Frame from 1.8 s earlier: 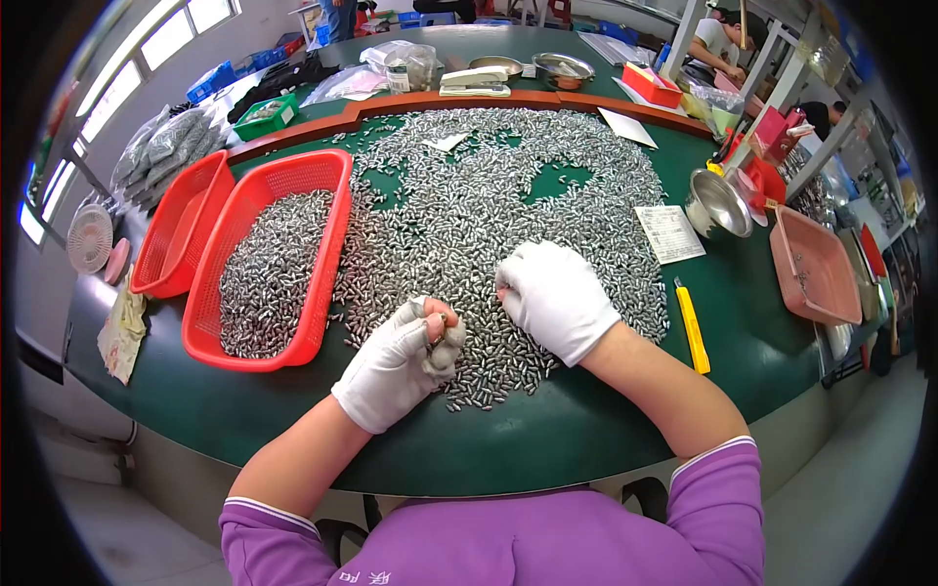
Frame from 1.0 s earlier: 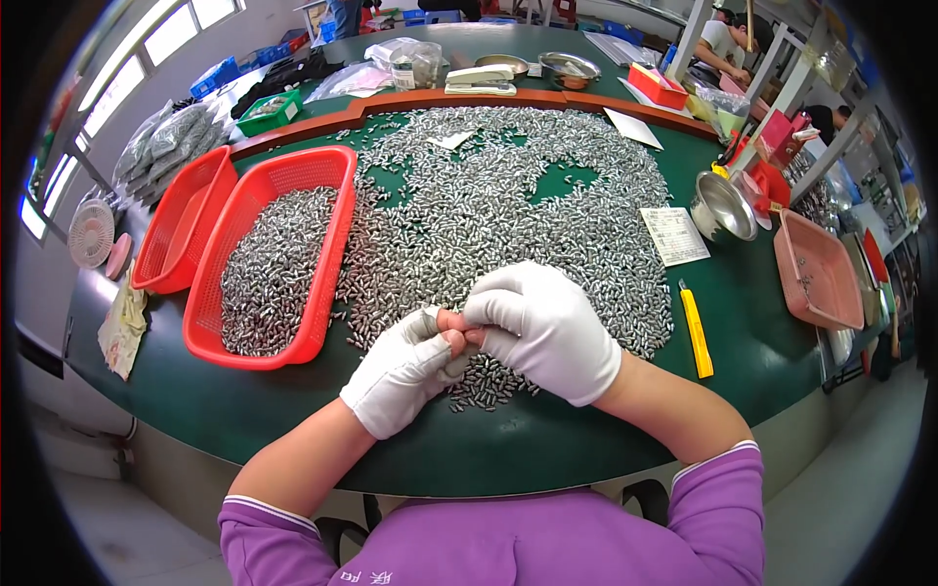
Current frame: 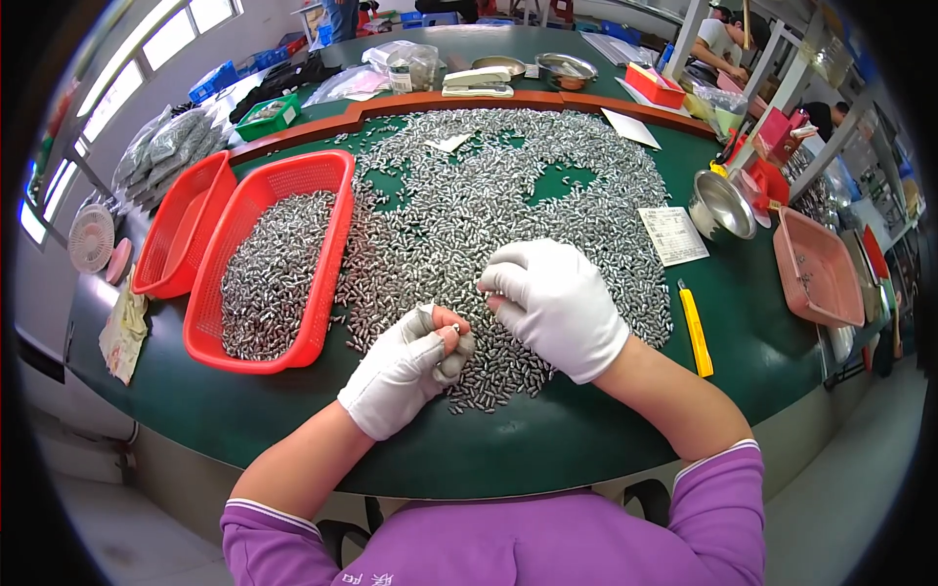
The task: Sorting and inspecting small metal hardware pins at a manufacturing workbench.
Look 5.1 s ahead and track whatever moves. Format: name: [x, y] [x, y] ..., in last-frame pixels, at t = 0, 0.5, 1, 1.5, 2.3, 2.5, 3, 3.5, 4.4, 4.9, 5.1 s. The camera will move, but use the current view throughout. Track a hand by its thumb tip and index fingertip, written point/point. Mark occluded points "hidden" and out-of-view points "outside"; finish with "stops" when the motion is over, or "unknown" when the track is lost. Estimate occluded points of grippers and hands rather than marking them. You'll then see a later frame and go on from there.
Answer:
yellow utility knife: [695, 330] [695, 330] [688, 317] [603, 419] [504, 439] [490, 439] [450, 451] [449, 450] [454, 452] [474, 449] [668, 308]
small silver metal pin: [454, 328] [440, 313] hidden hidden hidden [418, 427] [422, 433] [421, 433] [420, 435] hidden hidden
left hand: [449, 330]/[458, 327] [427, 313]/[432, 310] [266, 268]/[262, 265] [411, 435]/[398, 445] [409, 437]/[405, 432] [407, 435]/[404, 428] [410, 436]/[401, 437] [411, 436]/[402, 437] [410, 439]/[402, 439] [410, 437]/[405, 436] [400, 427]/[396, 425]
right hand: [497, 302]/[493, 288] [497, 311]/[481, 284] [678, 325]/[694, 299] [607, 425]/[602, 381] [517, 452]/[509, 425] [503, 452]/[486, 418] [461, 458]/[446, 434] [457, 454]/[442, 433] [456, 456]/[440, 434] [481, 445]/[466, 422] [659, 323]/[659, 289]

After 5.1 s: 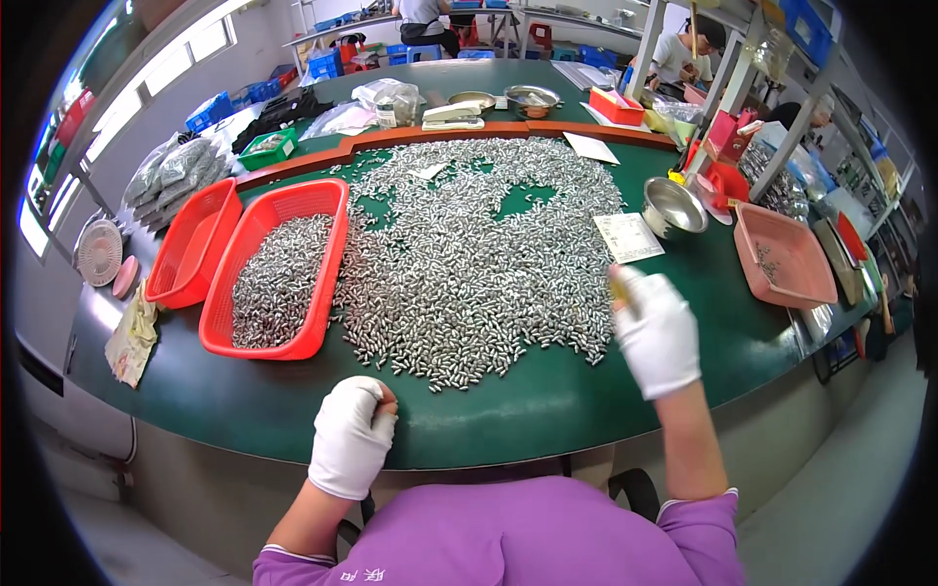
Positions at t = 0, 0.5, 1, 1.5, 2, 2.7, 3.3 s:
yellow utility knife: [621, 293] [643, 300] [663, 306] [663, 306] [663, 306] [663, 306] hidden
small silver metal pin: hidden hidden hidden [473, 282] [450, 320] [447, 315] hidden
left hand: [392, 408]/[387, 403] [407, 290]/[411, 283] [425, 303]/[429, 294] [429, 308]/[434, 290] [442, 324]/[449, 319] [445, 324]/[437, 321] [347, 259]/[350, 258]
right hand: [616, 308]/[612, 278] [600, 280]/[599, 258] [483, 299]/[487, 295] [477, 284]/[473, 276] [455, 330]/[448, 312] [456, 324]/[455, 309] [551, 238]/[557, 219]

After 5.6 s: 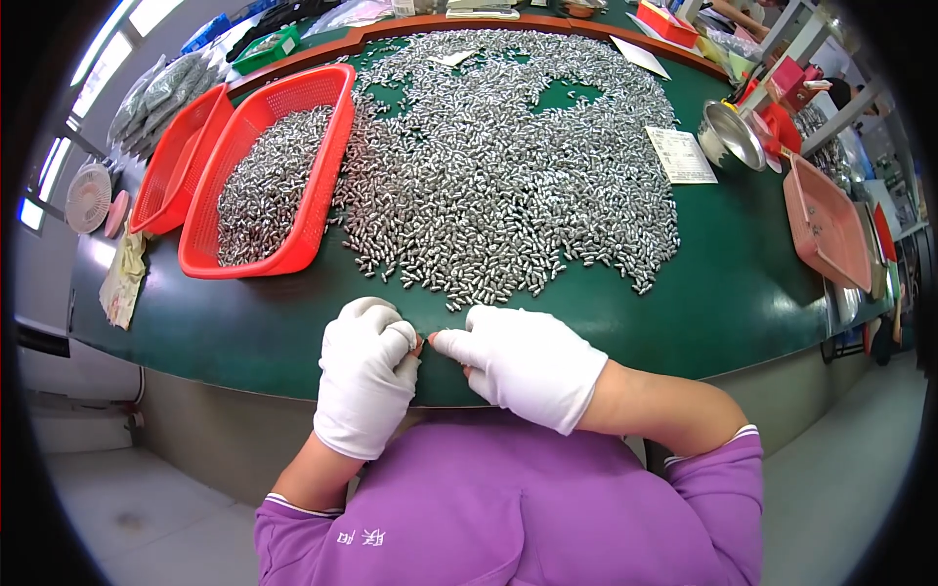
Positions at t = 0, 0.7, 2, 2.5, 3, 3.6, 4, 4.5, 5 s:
left hand: [409, 346]/[410, 346] [408, 317]/[404, 315] [457, 234]/[471, 233] [471, 235]/[466, 234] [462, 234]/[462, 228] [467, 239]/[473, 241] [465, 234]/[475, 234] [471, 239]/[471, 237] [462, 228]/[473, 239]
right hand: [469, 366]/[449, 345] [723, 232]/[724, 206] [483, 248]/[485, 231] [519, 212]/[520, 195] [514, 197]/[521, 191] [516, 219]/[513, 198] [514, 205]/[518, 198] [481, 250]/[478, 229] [514, 218]/[513, 206]

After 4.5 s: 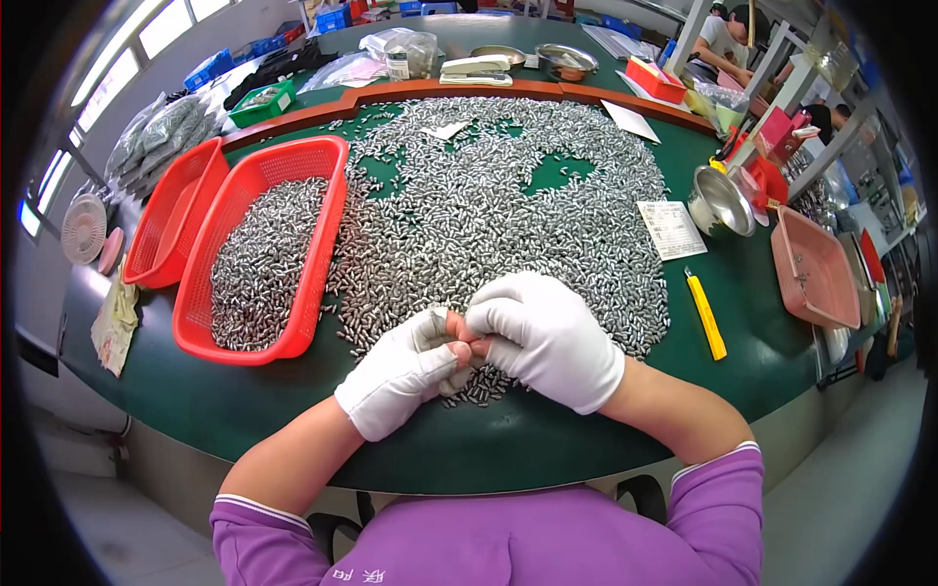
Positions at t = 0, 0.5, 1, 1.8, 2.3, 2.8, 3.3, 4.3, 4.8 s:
left hand: [466, 339]/[465, 333] [456, 327]/[467, 335] [452, 323]/[458, 326] [462, 336]/[462, 331] stops
right hand: [476, 350]/[472, 330] [506, 306]/[505, 294] [512, 299]/[519, 293] [496, 325]/[492, 306] [492, 322]/[497, 311] [495, 319]/[490, 298] [490, 321]/[493, 307] [495, 318]/[502, 305] [488, 319]/[486, 298]

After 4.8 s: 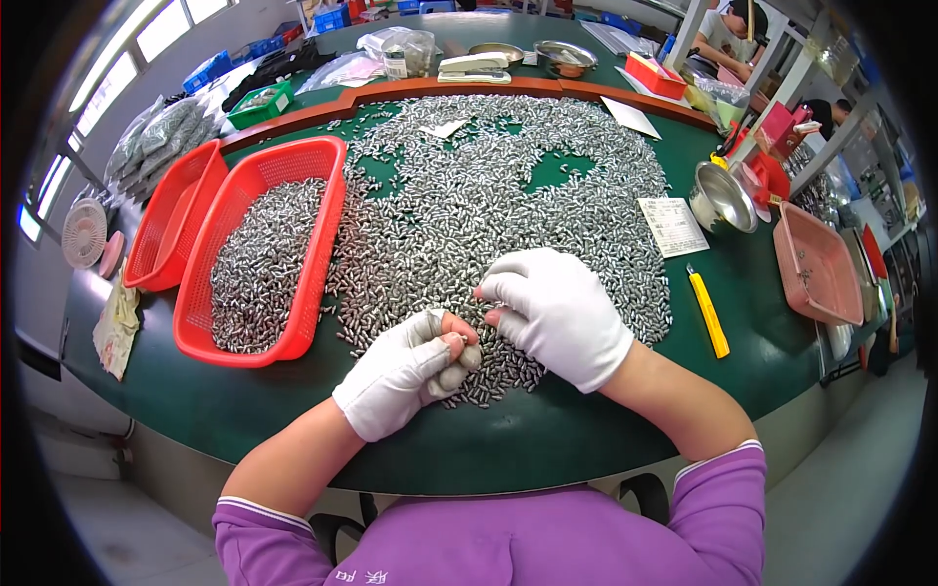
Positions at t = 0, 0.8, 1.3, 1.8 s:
right hand: [490, 319]/[487, 298] [475, 348]/[471, 332] [495, 322]/[498, 311] [499, 330]/[505, 318]

